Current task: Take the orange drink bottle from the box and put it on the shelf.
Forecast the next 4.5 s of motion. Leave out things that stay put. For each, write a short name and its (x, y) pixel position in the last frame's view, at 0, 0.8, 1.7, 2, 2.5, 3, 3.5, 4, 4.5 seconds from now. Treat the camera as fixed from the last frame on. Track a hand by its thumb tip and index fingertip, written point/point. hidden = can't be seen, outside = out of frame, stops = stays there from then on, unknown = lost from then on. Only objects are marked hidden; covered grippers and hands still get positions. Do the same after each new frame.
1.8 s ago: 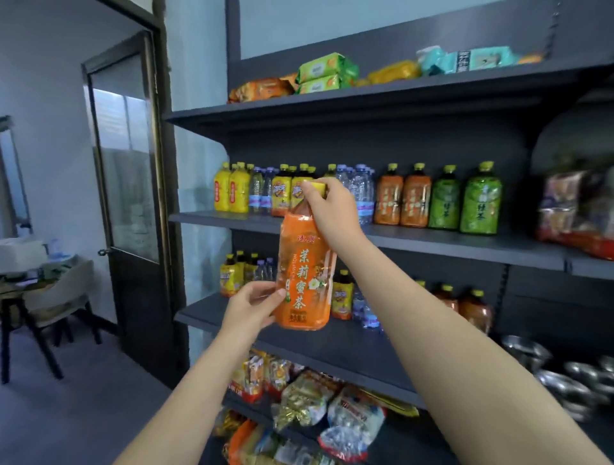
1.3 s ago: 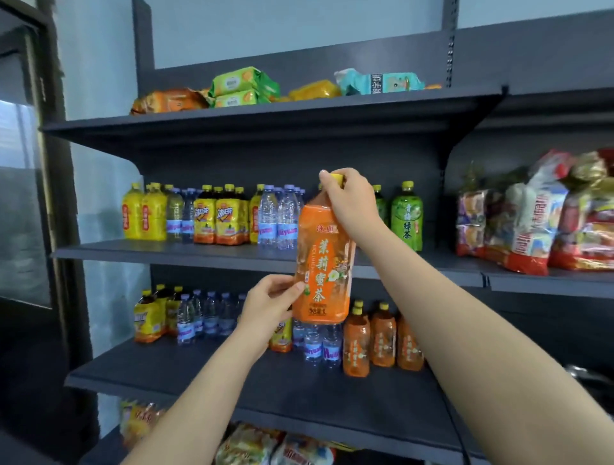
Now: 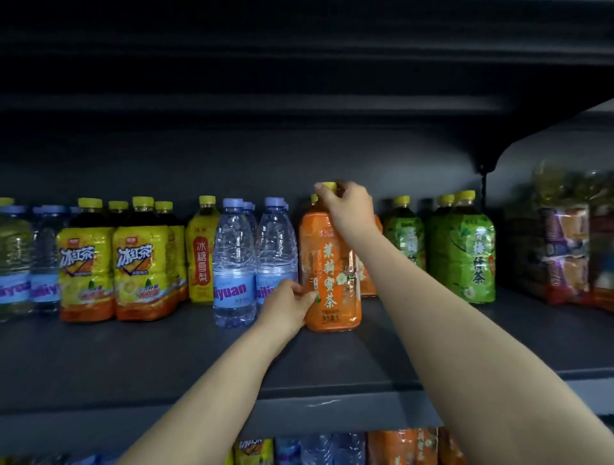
orange jasmine tea bottle: (330, 263) (326, 260) (321, 253) (320, 253) (321, 252) (321, 252) (321, 252) hidden hidden
left hand: (314, 289)/(306, 289) (316, 295)/(302, 291) (314, 290)/(300, 287) (312, 290)/(299, 286) (286, 299)/(280, 290) (178, 351)/(177, 342) unknown
right hand: (317, 183)/(326, 190) (322, 268)/(351, 215) (315, 261)/(345, 219) (316, 261)/(348, 217) (318, 273)/(339, 256) (301, 341)/(312, 306) outside unknown

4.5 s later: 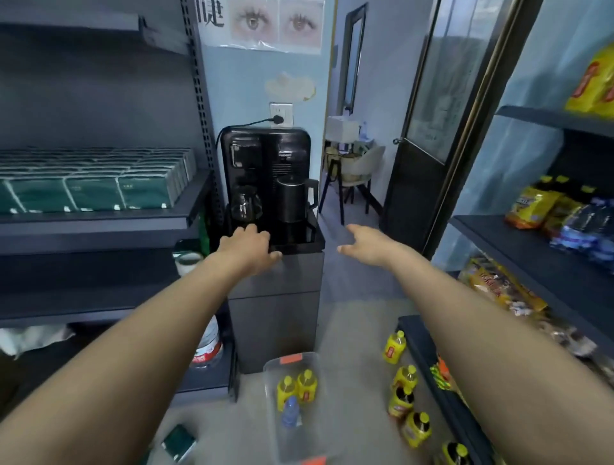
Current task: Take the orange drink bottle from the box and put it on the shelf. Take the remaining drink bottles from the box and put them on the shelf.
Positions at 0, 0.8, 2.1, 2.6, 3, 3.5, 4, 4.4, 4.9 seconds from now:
clear water bottle with blue cap: (291, 412) (291, 412) (289, 405) (291, 407) (304, 386) (331, 305) (399, 215) (534, 183) outside
left hand: (281, 251)/(265, 242) (295, 315)/(284, 311) (277, 398)/(271, 398) (274, 403)/(270, 398) (279, 388)/(276, 385) (312, 324)/(307, 321) (378, 245)/(372, 240) (492, 217)/(487, 213) outside
right hand: (336, 246)/(349, 224) (314, 307)/(317, 300) (291, 406)/(293, 397) (293, 403)/(293, 397) (306, 383)/(307, 376) (336, 296)/(339, 291) (409, 187)/(416, 183) (562, 127)/(566, 126) outside

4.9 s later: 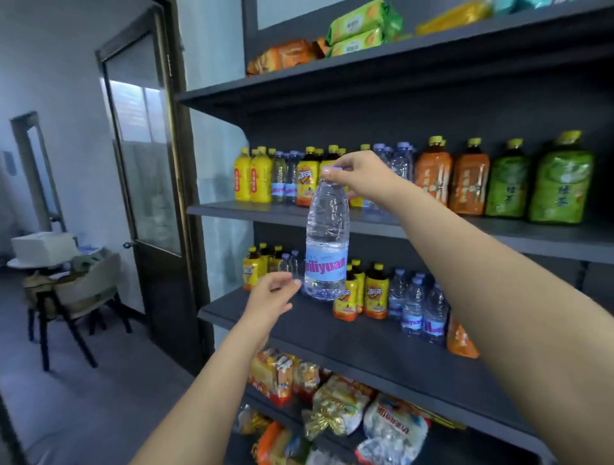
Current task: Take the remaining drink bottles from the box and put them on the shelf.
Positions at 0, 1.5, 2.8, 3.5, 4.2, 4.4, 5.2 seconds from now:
clear water bottle with blue cap: (327, 236) (323, 271) (386, 306) (392, 304) (393, 302) (392, 302) (387, 298)
left hand: (297, 278)/(294, 274) (312, 287)/(313, 283) (378, 318)/(377, 315) (384, 320)/(383, 315) (383, 317)/(384, 314) (384, 317)/(383, 313) (353, 303)/(353, 302)
right hand: (321, 170)/(323, 178) (320, 228)/(329, 224) (385, 285)/(393, 283) (386, 297)/(401, 287) (388, 294)/(404, 285) (389, 298)/(403, 287) (380, 304)/(396, 299)

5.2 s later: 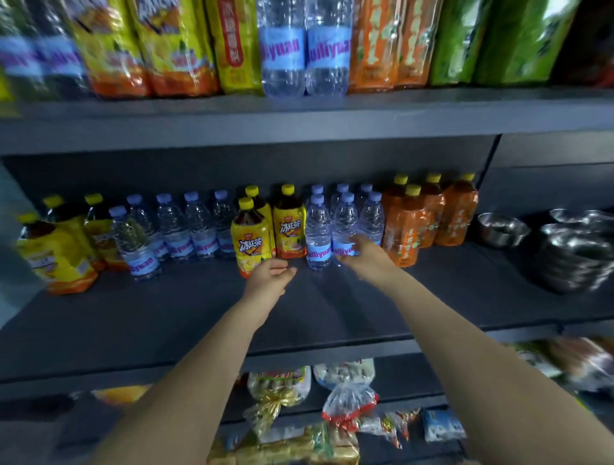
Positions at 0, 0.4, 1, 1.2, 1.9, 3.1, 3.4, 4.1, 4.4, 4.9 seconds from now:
left hand: (292, 267)/(288, 263) (259, 271)/(258, 265) outside unknown
right hand: (336, 254)/(348, 236) (348, 262)/(357, 235) (302, 369)/(296, 310) outside/(224, 418) unknown

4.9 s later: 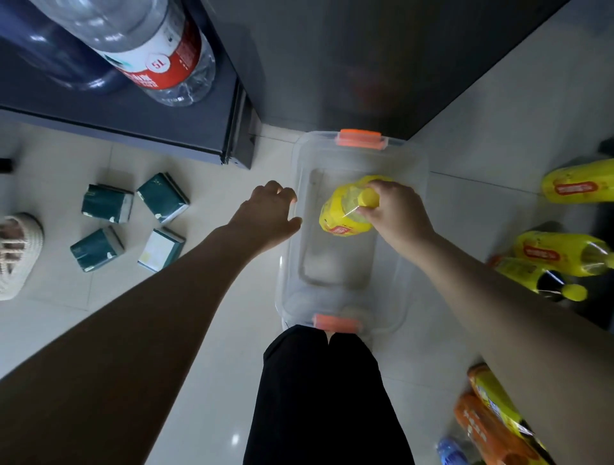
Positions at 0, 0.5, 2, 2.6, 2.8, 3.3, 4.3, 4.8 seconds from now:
yellow pear drink bottle with red label: (347, 210) outside hidden hidden hidden hidden hidden hidden
left hand: (298, 214)/(294, 194) (466, 232)/(425, 169) unknown

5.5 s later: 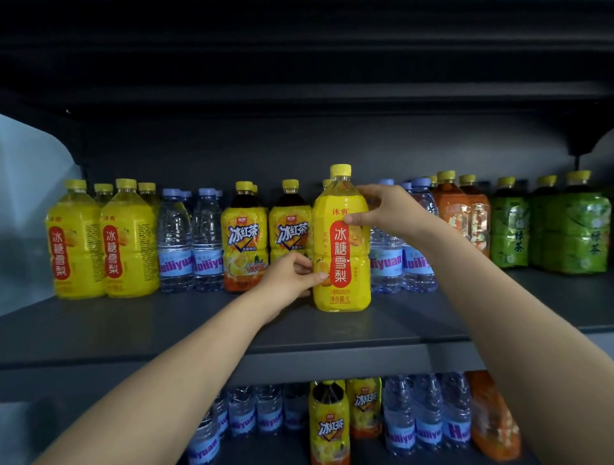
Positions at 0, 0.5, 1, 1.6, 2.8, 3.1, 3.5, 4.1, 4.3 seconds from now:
yellow pear drink bottle with red label: (341, 243) (341, 238) (339, 235) (338, 234) (340, 229) (340, 229) (340, 229) hidden hidden
left hand: (327, 273)/(314, 265) (331, 265)/(316, 259) (328, 259)/(317, 256) (330, 257)/(321, 268) (206, 319)/(187, 323) (177, 347)/(137, 352) outside unknown
right hand: (342, 218)/(346, 192) (340, 218)/(349, 197) (339, 218)/(356, 200) (336, 218)/(359, 205) (285, 304)/(302, 274) (276, 323)/(287, 296) outside/(245, 394) unknown

